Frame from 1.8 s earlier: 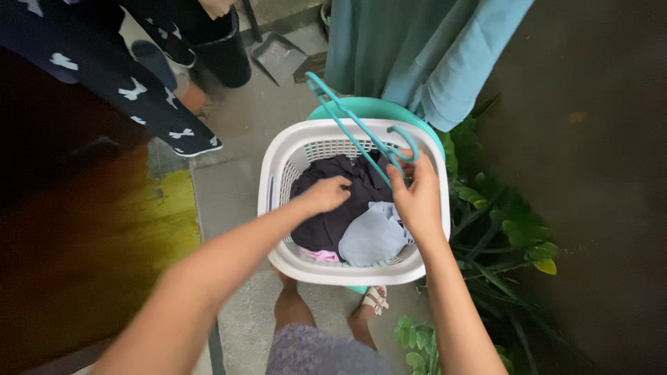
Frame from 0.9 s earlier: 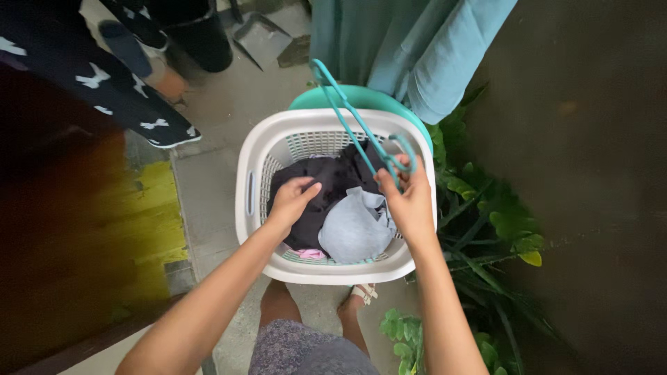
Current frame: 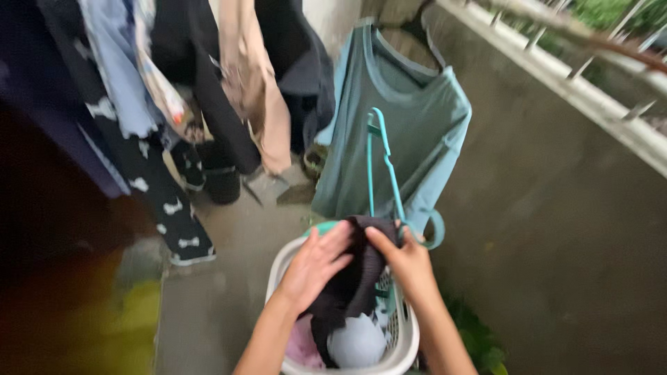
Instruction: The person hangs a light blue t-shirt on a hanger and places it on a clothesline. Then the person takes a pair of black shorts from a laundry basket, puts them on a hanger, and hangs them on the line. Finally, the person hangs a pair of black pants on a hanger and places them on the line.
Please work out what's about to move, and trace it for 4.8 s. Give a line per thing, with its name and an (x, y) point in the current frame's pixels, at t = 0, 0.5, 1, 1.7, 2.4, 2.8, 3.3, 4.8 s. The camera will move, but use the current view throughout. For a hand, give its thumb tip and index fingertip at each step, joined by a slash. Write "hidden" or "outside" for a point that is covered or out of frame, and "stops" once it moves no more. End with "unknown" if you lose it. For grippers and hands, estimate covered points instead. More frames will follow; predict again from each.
teal plastic hanger: (391, 208) (385, 154) (390, 173) (255, 248) (326, 225) (389, 213) (380, 191) (373, 221)
black shorts with ties: (352, 273) (348, 247) (324, 263) (290, 269) (299, 257) (320, 267) (335, 259) (317, 205)
left hand: (313, 229)/(345, 223) (326, 227)/(328, 223) (251, 215)/(265, 203) (355, 247)/(364, 247) (358, 231)/(358, 235) (344, 230)/(340, 234) (357, 162)/(362, 172) (298, 140)/(324, 151)
right hand: (371, 232)/(375, 225) (366, 178)/(375, 168) (388, 184)/(378, 201) (250, 269)/(247, 259) (281, 257)/(301, 247) (375, 220)/(382, 226) (362, 205)/(360, 204) (339, 231)/(332, 227)

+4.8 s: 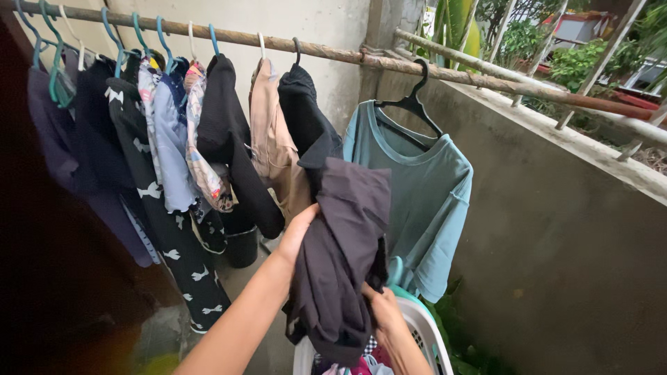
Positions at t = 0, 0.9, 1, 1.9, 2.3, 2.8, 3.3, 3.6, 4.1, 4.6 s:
teal plastic hanger: (391, 273) (369, 263) (364, 258) (386, 244) (380, 246) (359, 251) (390, 250) (364, 252) (378, 247) (375, 266)
black shorts with ties: (339, 260) (338, 321) (328, 316) (344, 302) (353, 312) (342, 323) (357, 301) (347, 303) (349, 305) (344, 317)
left hand: (321, 206)/(343, 213) (349, 297)/(355, 300) (355, 312)/(361, 317) (354, 230)/(360, 230) (363, 263)/(363, 259) (365, 318)/(369, 325) (344, 234)/(337, 245) (370, 224)/(375, 234) (356, 266)/(354, 254) (311, 279)/(334, 276)
right hand: (360, 284)/(353, 281) (354, 272)/(348, 268) (349, 275)/(341, 270) (388, 255)/(384, 261) (377, 256)/(376, 259) (353, 263)/(358, 281) (393, 260)/(406, 265) (359, 259)/(362, 255) (375, 256)/(375, 267) (372, 272)/(373, 271)

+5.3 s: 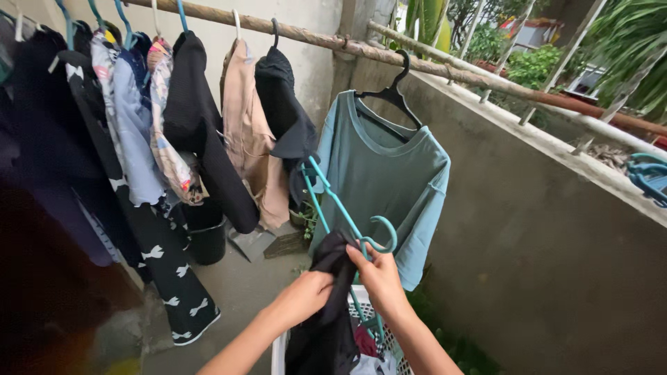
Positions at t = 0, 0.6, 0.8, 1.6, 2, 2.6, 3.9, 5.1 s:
teal plastic hanger: (352, 237) (355, 262) (346, 262) (369, 247) (378, 255) (349, 236) (374, 227) (385, 236)
black shorts with ties: (325, 307) (316, 309) (322, 323) (327, 319) (337, 301) (319, 310) (329, 312) (337, 306)
left hand: (334, 287)/(330, 285) (289, 256)/(292, 251) (336, 255)/(340, 240) (336, 258)/(344, 258) (339, 277)/(339, 257) (343, 230)/(350, 247) (333, 292)/(340, 279) (333, 266)/(332, 266)
right hand: (348, 248)/(345, 247) (344, 274)/(358, 283) (331, 278)/(337, 263) (337, 279)/(364, 253) (369, 269)/(369, 257) (340, 262)/(343, 245) (358, 239)/(366, 250) (376, 243)/(377, 257)

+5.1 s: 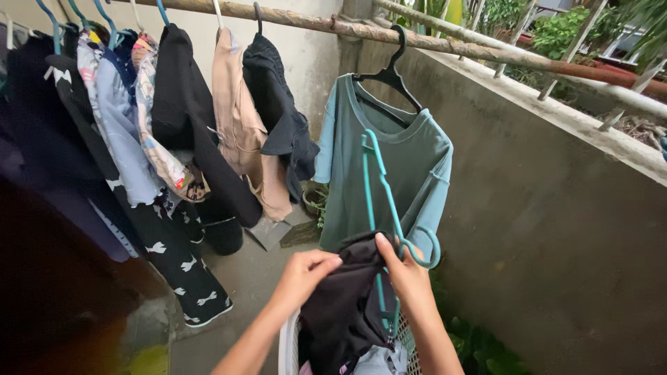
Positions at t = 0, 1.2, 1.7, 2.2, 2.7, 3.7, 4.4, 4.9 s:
teal plastic hanger: (390, 231) (363, 232) (368, 234) (386, 163) (417, 112) (389, 192) (397, 155) (393, 177)
black shorts with ties: (342, 302) (338, 317) (335, 284) (349, 260) (356, 230) (345, 269) (350, 237) (325, 275)
left hand: (337, 262)/(337, 261) (350, 295)/(346, 298) (329, 191)/(334, 199) (328, 281)/(315, 248) (321, 283)/(315, 286) (344, 210)/(349, 217) (342, 270)/(336, 247) (336, 195)/(352, 200)
right hand: (380, 238)/(382, 253) (347, 243)/(358, 252) (343, 260)/(354, 239) (388, 184)/(382, 176) (406, 132)/(401, 124) (376, 213)/(373, 201) (378, 159)/(377, 166) (369, 218)/(390, 202)

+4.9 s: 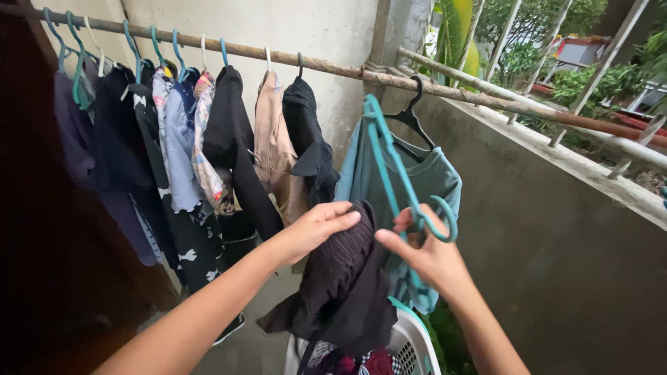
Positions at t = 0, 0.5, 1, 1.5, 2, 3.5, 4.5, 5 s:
teal plastic hanger: (404, 203) (386, 225) (435, 177) (461, 193) (458, 203) (427, 194) (324, 199) (323, 200)
black shorts with ties: (339, 286) (353, 280) (375, 256) (357, 258) (369, 260) (355, 273) (335, 273) (337, 270)
left hand: (354, 215)/(367, 222) (350, 205)/(368, 206) (344, 283)/(350, 269) (269, 193)/(259, 185) (285, 208)/(322, 184) (392, 180)/(398, 168) (291, 196)/(299, 181) (303, 199)/(307, 187)
right hand: (381, 238)/(401, 226) (378, 240)/(380, 233) (427, 187)/(431, 186) (456, 205)/(460, 206) (458, 212)/(455, 215) (398, 264)/(428, 242) (445, 208)/(424, 215) (428, 240)/(408, 246)

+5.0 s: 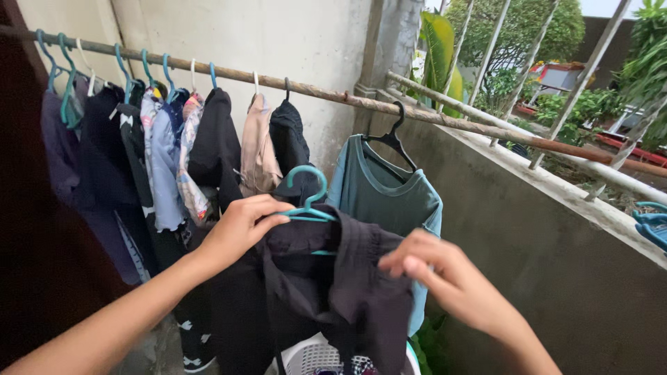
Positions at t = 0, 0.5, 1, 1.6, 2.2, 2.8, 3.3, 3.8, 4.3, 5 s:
teal plastic hanger: (307, 221) (326, 216) (342, 238) (352, 208) (362, 228) (331, 191) (335, 185) (338, 134) (348, 105) (400, 64)
black shorts with ties: (318, 292) (329, 291) (320, 298) (322, 281) (324, 290) (327, 275) (331, 264) (329, 238) (348, 212) (366, 192)
left hand: (287, 220)/(291, 208) (306, 214)/(311, 201) (302, 215)/(312, 202) (255, 189)/(264, 177) (239, 207)/(240, 187) (279, 187)/(278, 180) (279, 179)/(277, 171) (278, 133)/(272, 113) (265, 218)/(252, 204) (288, 292)/(286, 279)
right hand: (406, 263)/(388, 268) (385, 236)/(386, 212) (351, 195)/(365, 210) (378, 155)/(383, 175) (377, 175)/(383, 192) (422, 202)/(421, 195) (451, 171)/(449, 172) (414, 158)/(439, 165) (429, 115)/(448, 115) (474, 101)/(486, 108)

